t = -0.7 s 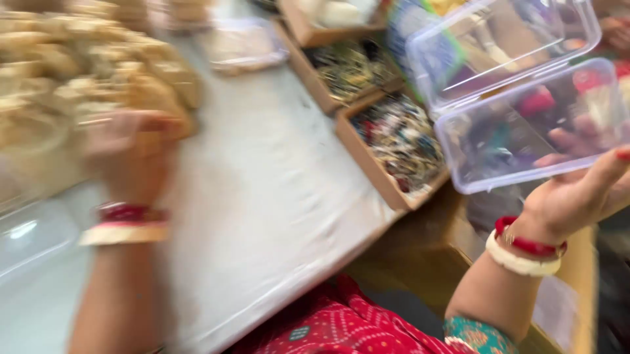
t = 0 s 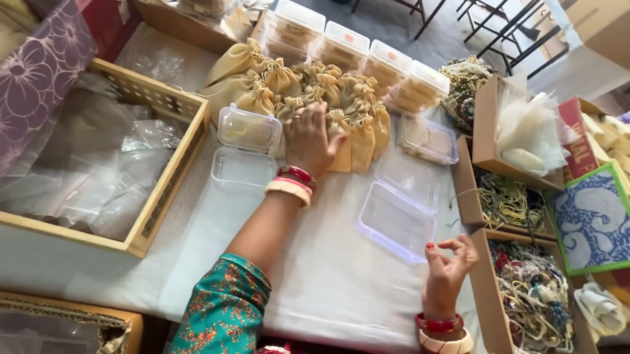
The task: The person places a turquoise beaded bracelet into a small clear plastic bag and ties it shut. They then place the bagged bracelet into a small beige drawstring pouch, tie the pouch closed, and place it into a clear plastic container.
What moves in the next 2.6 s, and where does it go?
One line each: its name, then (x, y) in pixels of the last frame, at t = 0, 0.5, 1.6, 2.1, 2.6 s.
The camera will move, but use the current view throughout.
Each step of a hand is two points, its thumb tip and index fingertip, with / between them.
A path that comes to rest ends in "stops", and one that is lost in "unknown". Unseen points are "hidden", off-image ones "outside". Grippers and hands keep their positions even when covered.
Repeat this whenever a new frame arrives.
beige drawstring pouch: (339, 149) (371, 149) (387, 219) (377, 231) (366, 240)
left hand: (341, 131)/(323, 103) (374, 161)/(364, 137) (369, 216)/(374, 191) (366, 216)/(379, 203) (357, 199)/(365, 180)
right hand: (430, 244)/(443, 240) (397, 196)/(407, 185) (404, 205)/(412, 193) (392, 206)/(396, 203) (387, 224)/(387, 212)

